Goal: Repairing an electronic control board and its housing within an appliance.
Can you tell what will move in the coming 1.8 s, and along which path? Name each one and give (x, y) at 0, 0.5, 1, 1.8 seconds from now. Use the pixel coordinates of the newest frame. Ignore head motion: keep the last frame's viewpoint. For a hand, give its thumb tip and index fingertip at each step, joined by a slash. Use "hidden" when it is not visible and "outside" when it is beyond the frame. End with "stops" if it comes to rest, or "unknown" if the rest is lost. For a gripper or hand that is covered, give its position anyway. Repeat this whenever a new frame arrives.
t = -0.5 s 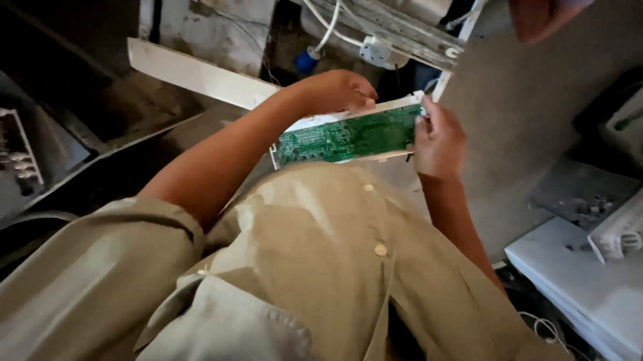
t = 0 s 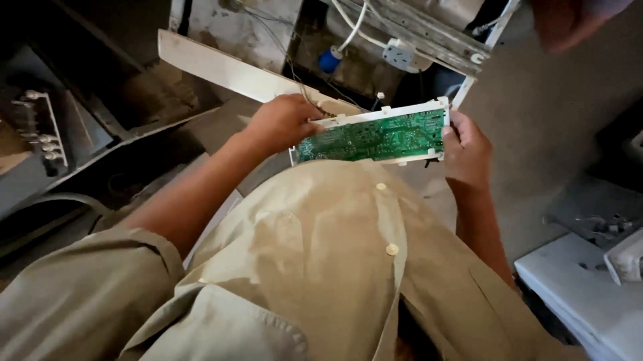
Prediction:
green circuit board in white plastic frame: (369, 136) (378, 147) (385, 152) (384, 156)
left hand: (323, 129)/(323, 119) (342, 135)/(337, 139) (348, 142)/(341, 144) (354, 154)/(345, 150)
right hand: (447, 128)/(447, 111) (458, 134)/(455, 120) (462, 134)/(456, 119) (463, 138)/(464, 110)

